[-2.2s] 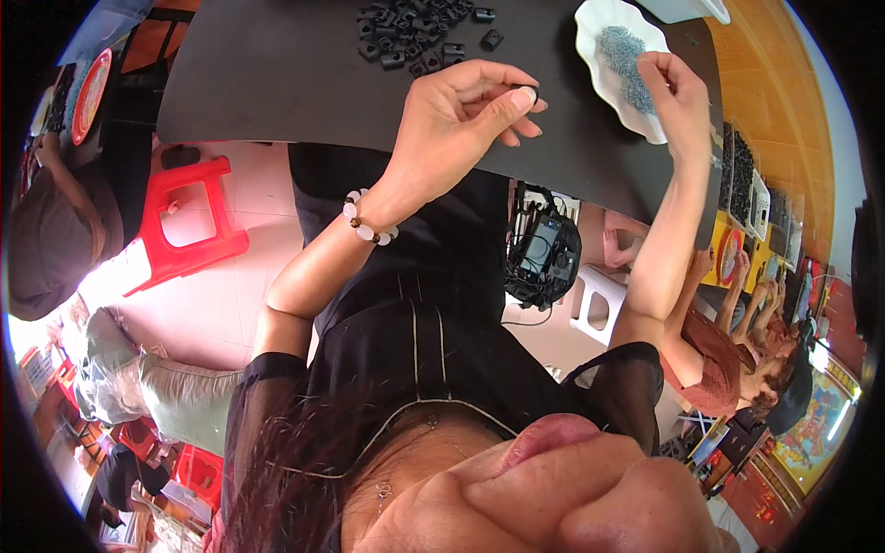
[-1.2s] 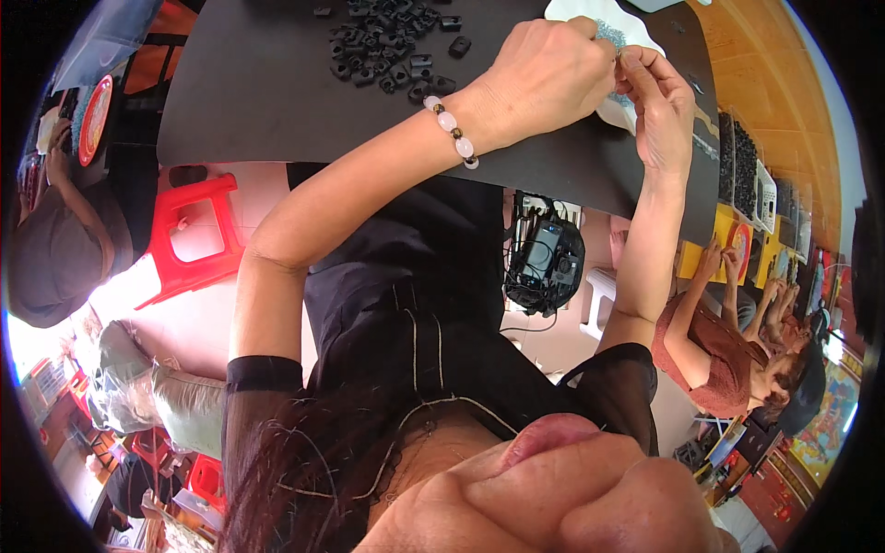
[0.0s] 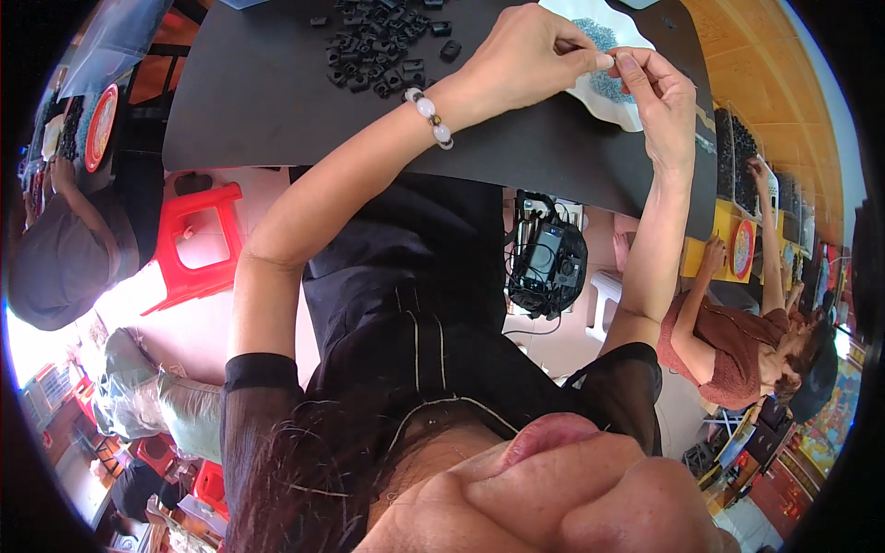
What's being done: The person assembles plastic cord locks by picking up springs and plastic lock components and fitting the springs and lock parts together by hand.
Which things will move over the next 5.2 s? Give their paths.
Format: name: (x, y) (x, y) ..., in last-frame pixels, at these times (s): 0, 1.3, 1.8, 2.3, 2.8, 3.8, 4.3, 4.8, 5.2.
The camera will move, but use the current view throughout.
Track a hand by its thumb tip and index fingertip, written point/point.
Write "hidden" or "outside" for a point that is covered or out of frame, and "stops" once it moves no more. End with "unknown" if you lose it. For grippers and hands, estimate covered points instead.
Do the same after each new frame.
black cord lock plunger: hidden hidden hidden (545, 83) (462, 118) (412, 134) (415, 123) (414, 122) (422, 115)
small metal spring: (611, 58) (599, 54) (587, 61) (572, 70) (472, 110) (416, 132) (419, 120) (418, 120) (427, 114)
black cord lock housing: hidden hidden hidden hidden hidden hidden (436, 23) (437, 20) (446, 40)
left hand: (609, 55)/(586, 66) (593, 63)/(584, 64) (596, 62)/(588, 69) (542, 65)/(557, 80) (440, 105)/(472, 101) (400, 140)/(421, 121) (405, 130)/(422, 113) (404, 130)/(421, 112) (413, 127)/(430, 107)
right hand: (620, 59)/(609, 56) (607, 52)/(606, 44) (621, 53)/(618, 45) (587, 64)/(585, 63) (478, 109)/(490, 104) (455, 45)/(449, 39) (439, 19)/(429, 8) (449, 19)/(451, 10) (445, 31)/(441, 25)

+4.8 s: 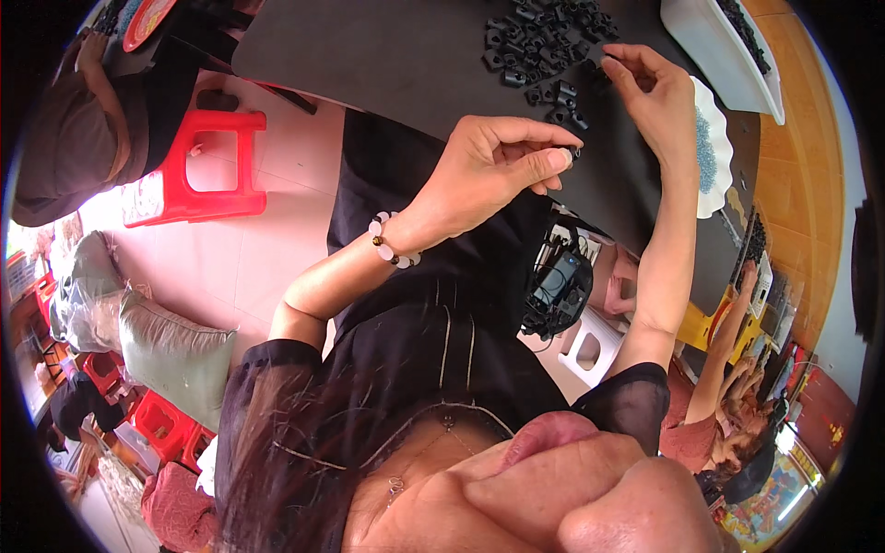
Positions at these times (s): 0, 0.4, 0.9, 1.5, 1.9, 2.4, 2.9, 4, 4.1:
black cord lock plunger: (573, 152) (583, 150) (596, 159) (596, 175) (595, 182) (593, 192) (595, 190) (603, 191) (603, 192)
small metal spring: (578, 152) (589, 151) (603, 161) (603, 177) (603, 184) (600, 194) (602, 192) (610, 192) (610, 193)
black cord lock housing: (596, 55) (622, 93) (624, 159) (626, 187) (615, 189) (610, 194) hidden (623, 195) (622, 195)
left hand: (567, 157)/(576, 144) (578, 159)/(588, 144) (596, 169)/(603, 147) (592, 186)/(601, 163) (586, 190)/(598, 172) (582, 194)/(597, 181) (588, 197)/(597, 179) (601, 197)/(608, 183) (601, 198)/(608, 183)
right hand: (610, 63)/(610, 53) (629, 87)/(619, 74) (632, 162)/(628, 143) (629, 194)/(634, 179) (619, 196)/(623, 184) (612, 200)/(615, 190) unknown

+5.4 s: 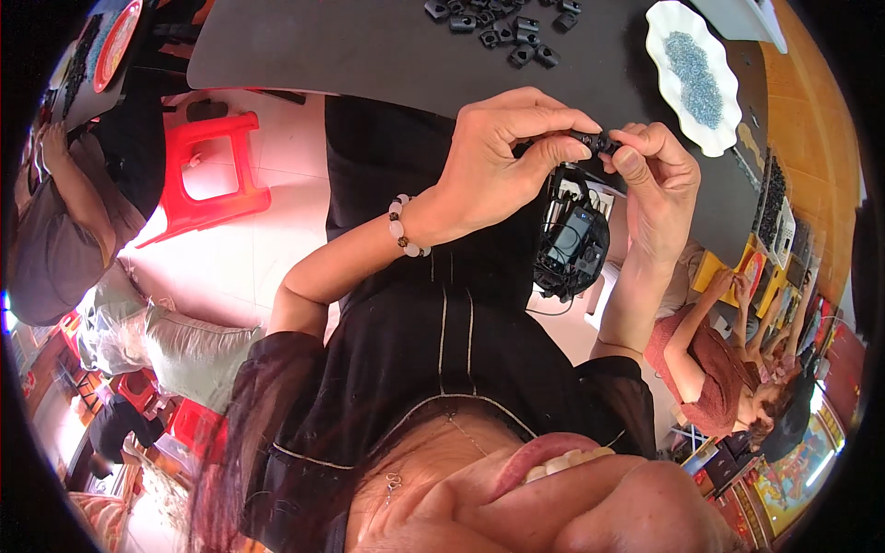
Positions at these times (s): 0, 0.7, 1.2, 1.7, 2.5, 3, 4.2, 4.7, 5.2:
black cord lock plunger: (585, 141) (579, 145) (577, 141) (575, 143) (573, 146) (571, 150) (578, 170) (577, 97) hidden
black cord lock housing: (608, 145) (600, 150) (605, 148) (596, 148) (592, 150) (586, 154) (589, 174) (594, 100) hidden
left hand: (578, 151)/(589, 127) (571, 153)/(586, 134) (574, 149)/(583, 130) (568, 153)/(581, 132) (560, 150)/(580, 135) (557, 152)/(577, 140) (562, 166)/(592, 149) (574, 109)/(587, 79) (540, 69)/(566, 58)
right hand: (615, 151)/(615, 141) (603, 151)/(606, 148) (614, 150)/(610, 148) (602, 150)/(603, 149) (596, 153)/(600, 150) (590, 158)/(595, 157) (600, 182)/(558, 136) (602, 105)/(594, 96) outside

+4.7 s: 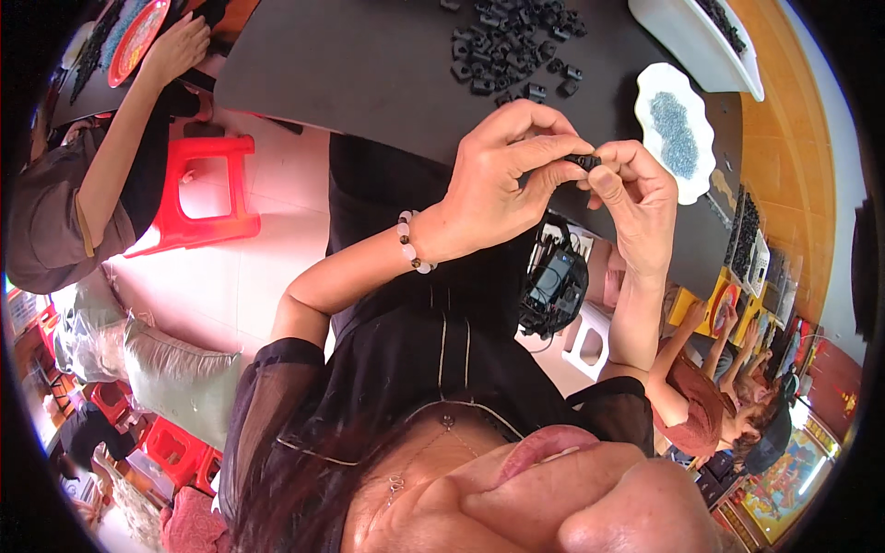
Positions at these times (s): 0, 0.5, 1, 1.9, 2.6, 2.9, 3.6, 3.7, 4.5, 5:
black cord lock plunger: hidden hidden (585, 68) (585, 154) (570, 143) (568, 129) (597, 161) (593, 159) (567, 166) (539, 147)
small metal spring: hidden hidden hidden hidden hidden (675, 110) (612, 158) (606, 159) (572, 166) (545, 146)
left hand: (573, 170)/(587, 147) (547, 134)/(570, 125) (555, 120)/(563, 106) (582, 158)/(582, 156) (580, 152)/(583, 144) (575, 138)/(580, 128) (589, 158)/(600, 150) (584, 156)/(595, 147) (556, 163)/(571, 156) (527, 148)/(544, 136)
right hand: (597, 169)/(589, 158) (686, 30)/(682, 22) (591, 78)/(586, 61) (606, 170)/(611, 154) (664, 123)/(660, 115) (680, 113)/(678, 110) (625, 161)/(625, 150) (616, 162)/(618, 150) (590, 166)/(590, 149) (570, 57)/(572, 55)

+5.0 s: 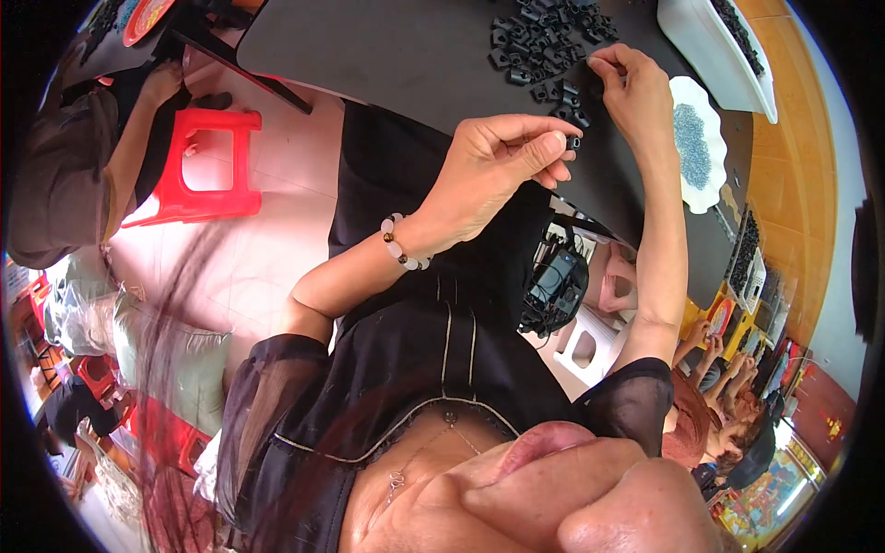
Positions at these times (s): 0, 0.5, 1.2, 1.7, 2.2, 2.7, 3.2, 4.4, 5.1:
black cord lock plunger: (571, 142) (569, 140) (580, 153) (585, 181) (587, 181) (582, 196) (586, 190) (614, 217) (734, 112)
black cord lock housing: (592, 62) (605, 61) (600, 150) (600, 188) (599, 185) (590, 199) (596, 192) (601, 205) (731, 103)
left hand: (560, 141)/(575, 132) (558, 138)/(573, 129) (573, 158)/(583, 139) (581, 186)/(590, 167) (579, 184)/(588, 167) (563, 190)/(590, 183) (573, 190)/(600, 175) (584, 218)/(610, 184) (575, 185)/(585, 165)
right hand: (600, 60)/(601, 59) (608, 58)/(608, 54) (606, 155)/(608, 134) (599, 197)/(608, 185) (602, 190)/(606, 186) (587, 202)/(597, 202) (600, 198)/(603, 189) (643, 230)/(581, 177) (745, 121)/(729, 91)

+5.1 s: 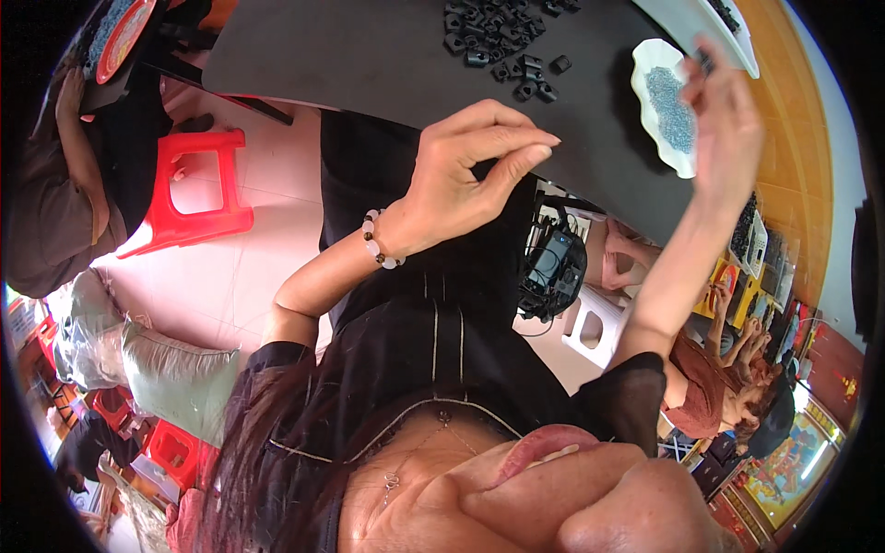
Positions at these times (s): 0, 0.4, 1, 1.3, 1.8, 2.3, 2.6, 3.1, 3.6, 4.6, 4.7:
black cord lock plunger: hidden hidden (556, 85) (551, 114) (547, 92) (541, 86) (544, 89) (589, 114) (554, 121) (528, 114) (528, 115)
small metal spring: hidden hidden hidden hidden hidden hidden (680, 83) (608, 103) (562, 119) (533, 113) (533, 114)
left hand: (546, 161)/(553, 139) (525, 138)/(527, 136) (538, 109)/(542, 87) (555, 119)/(553, 101) (543, 99)/(555, 86) (542, 97)/(547, 81) (543, 95)/(550, 78) (578, 117)/(589, 104) (546, 124)/(554, 109) (525, 128)/(529, 103) (525, 128)/(530, 103)
right hand: (719, 73)/(699, 46) outside (576, 93)/(572, 75) (562, 129)/(562, 108) (692, 100)/(692, 94) (683, 86)/(684, 85) (687, 81)/(681, 85) (629, 93)/(610, 89) (575, 110)/(578, 97) (542, 39)/(538, 24) (541, 40)/(537, 26)

